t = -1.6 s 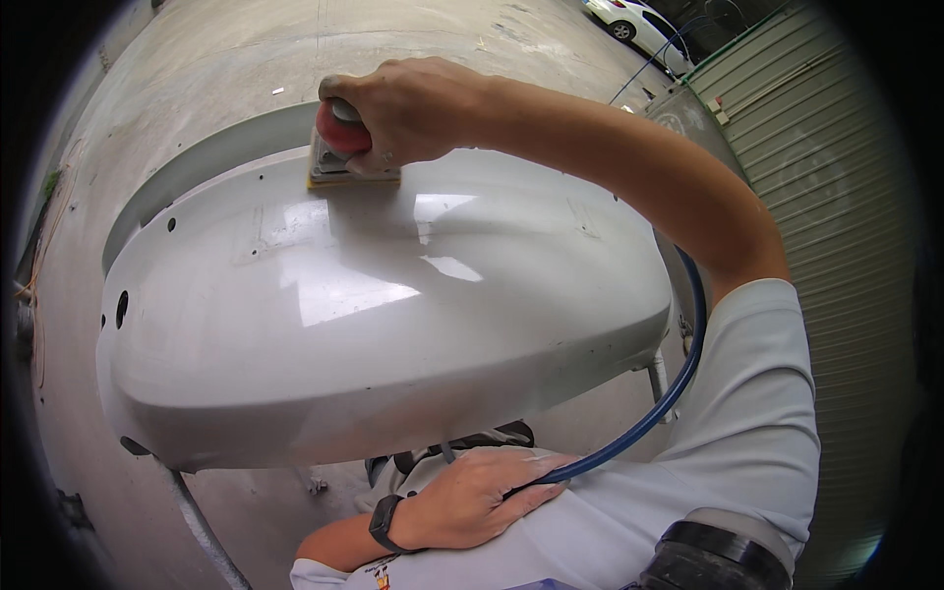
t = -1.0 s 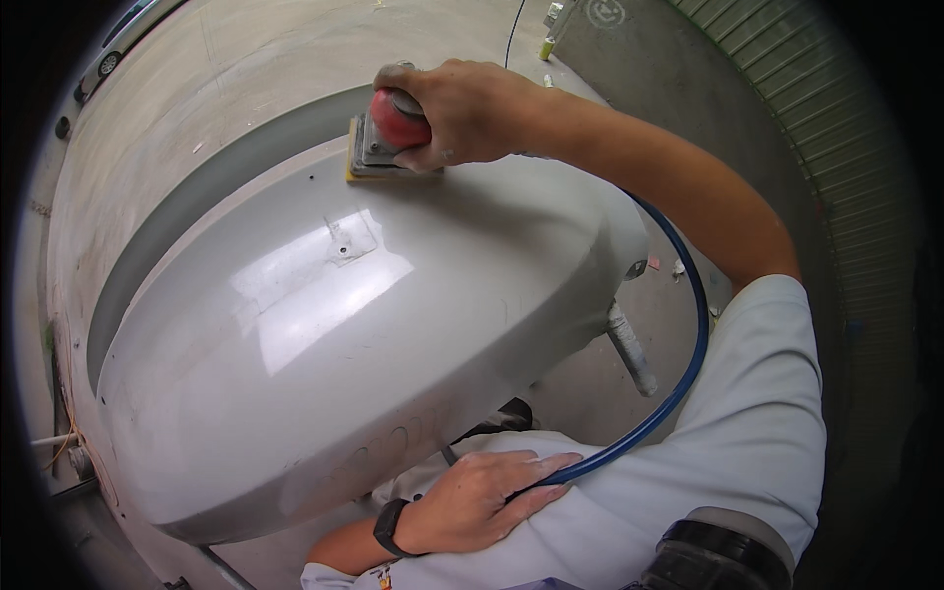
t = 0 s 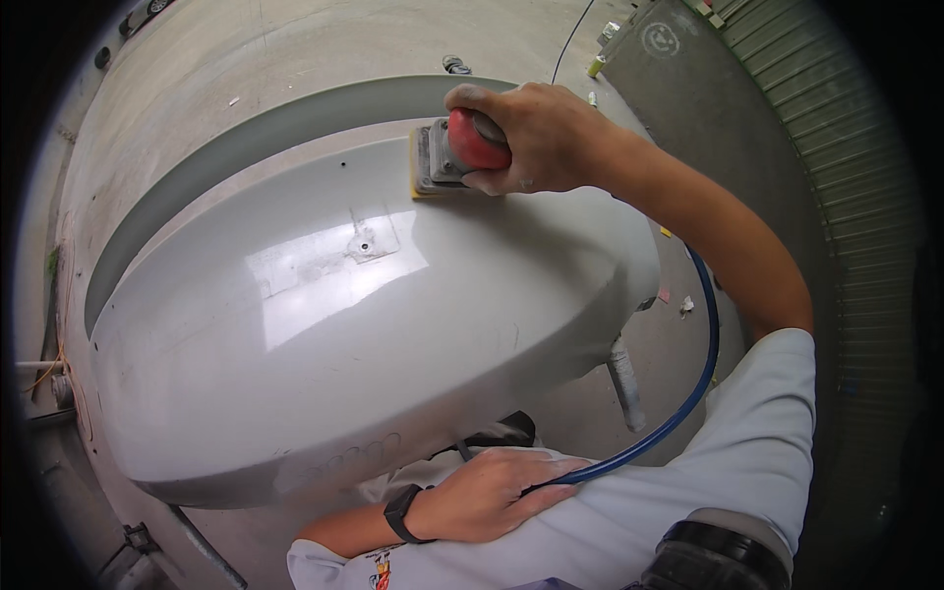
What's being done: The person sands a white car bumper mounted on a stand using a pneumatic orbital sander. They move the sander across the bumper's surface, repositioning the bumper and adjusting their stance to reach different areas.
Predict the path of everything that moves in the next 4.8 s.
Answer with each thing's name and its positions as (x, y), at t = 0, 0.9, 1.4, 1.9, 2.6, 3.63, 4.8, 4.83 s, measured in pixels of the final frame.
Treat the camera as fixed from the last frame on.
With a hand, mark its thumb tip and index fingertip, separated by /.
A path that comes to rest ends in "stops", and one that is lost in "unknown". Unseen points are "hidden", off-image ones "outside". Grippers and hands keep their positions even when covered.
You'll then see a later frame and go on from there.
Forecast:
red and grey pneumatic sander: (459, 155) (91, 342) (159, 255) (447, 147) (617, 200) (540, 194) (102, 364) (99, 367)
blue air hose: (708, 372) (386, 453) (554, 453) (717, 390) (739, 392) (754, 385) (251, 295) (249, 297)
left hand: (566, 497)/(586, 462) (365, 562)/(380, 526) (422, 562)/(444, 526) (584, 502)/(601, 466) (629, 487)/(640, 459) (623, 502)/(633, 474) (375, 569)/(387, 534) (373, 569)/(383, 535)
right hand: (475, 174)/(454, 107) (91, 340)/(88, 324) (172, 264)/(144, 216) (466, 170)/(448, 98) (616, 214)/(618, 174) (551, 220)/(529, 142) (98, 371)/(96, 329) (94, 368)/(94, 336)

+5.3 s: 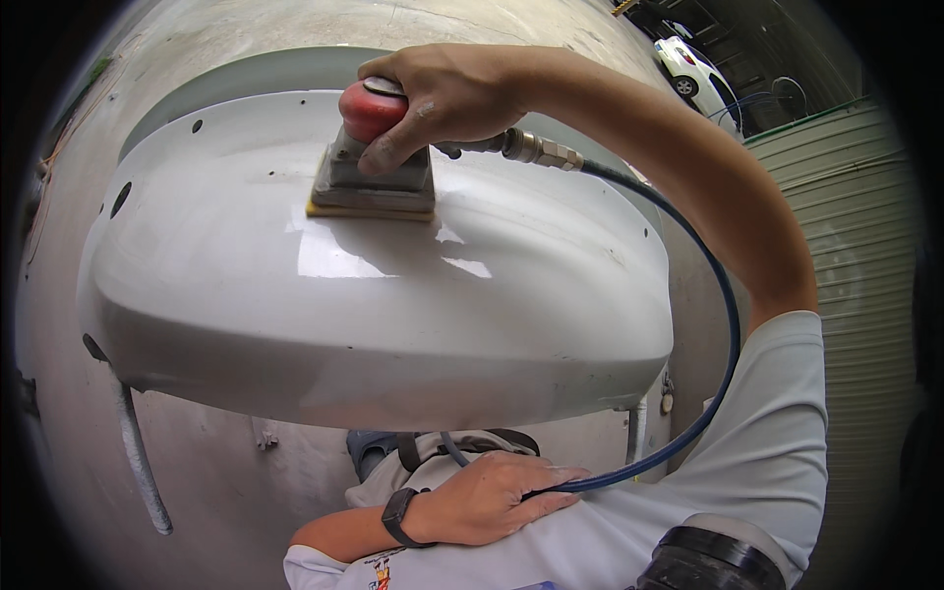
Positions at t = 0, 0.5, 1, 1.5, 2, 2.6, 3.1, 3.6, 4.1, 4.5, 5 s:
red and grey pneumatic sander: (372, 155) (619, 242) (668, 309) (641, 266) (538, 177) (422, 143) (272, 153) (479, 187) (636, 265) (667, 305) (666, 293)
blue air hose: (735, 339) (743, 401) (719, 442) (727, 428) (722, 385) (721, 341) (679, 418) (740, 387) (738, 431) (720, 454) (726, 444)
left hand: (568, 505)/(588, 474) (636, 487)/(641, 469) (651, 480)/(651, 469) (652, 482)/(651, 469) (618, 489)/(622, 468) (588, 495)/(596, 468) (574, 498)/(584, 468) (595, 506)/(607, 481) (628, 502)/(626, 489) (644, 493)/(637, 485) (642, 496)/(637, 487)
right hand: (368, 180)/(381, 120) (626, 265)/(621, 220) (672, 317)/(675, 298) (645, 285)/(643, 225) (551, 202)/(542, 139) (440, 164)/(426, 95) (248, 176)/(275, 126) (484, 210)/(482, 157) (645, 277)/(643, 238) (672, 312)/(675, 294) (671, 302)/(674, 282)

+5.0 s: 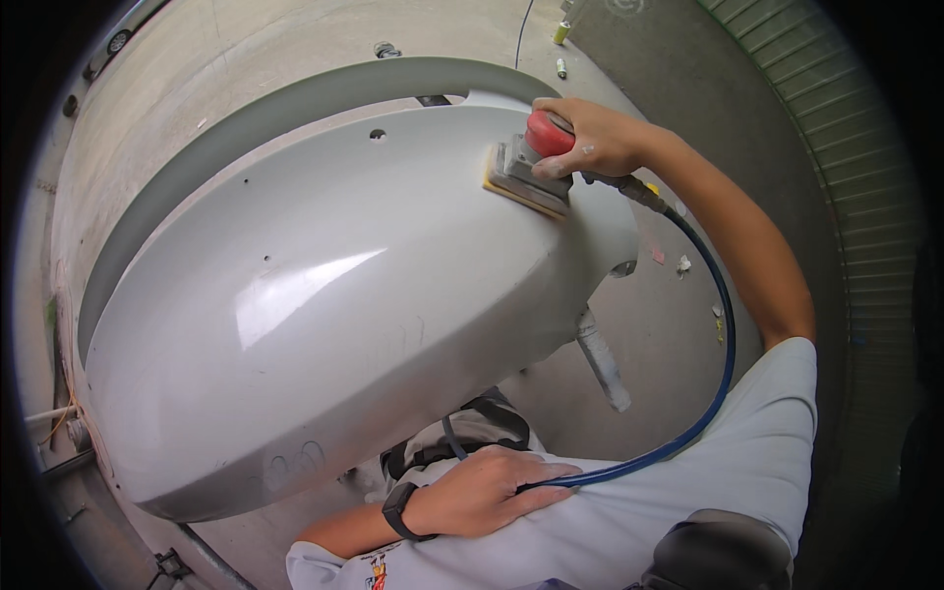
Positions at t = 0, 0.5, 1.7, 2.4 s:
red and grey pneumatic sander: (533, 162) (209, 263) (171, 277) (561, 172)
blue air hose: (729, 366) (601, 331) (579, 475) (733, 392)
left hand: (563, 499)/(577, 471) (446, 531)/(472, 495) (406, 570)/(432, 539) (596, 492)/(605, 469)
right hand: (537, 175)/(545, 137) (208, 291)/(210, 228) (166, 308)/(155, 230) (566, 183)/(569, 135)

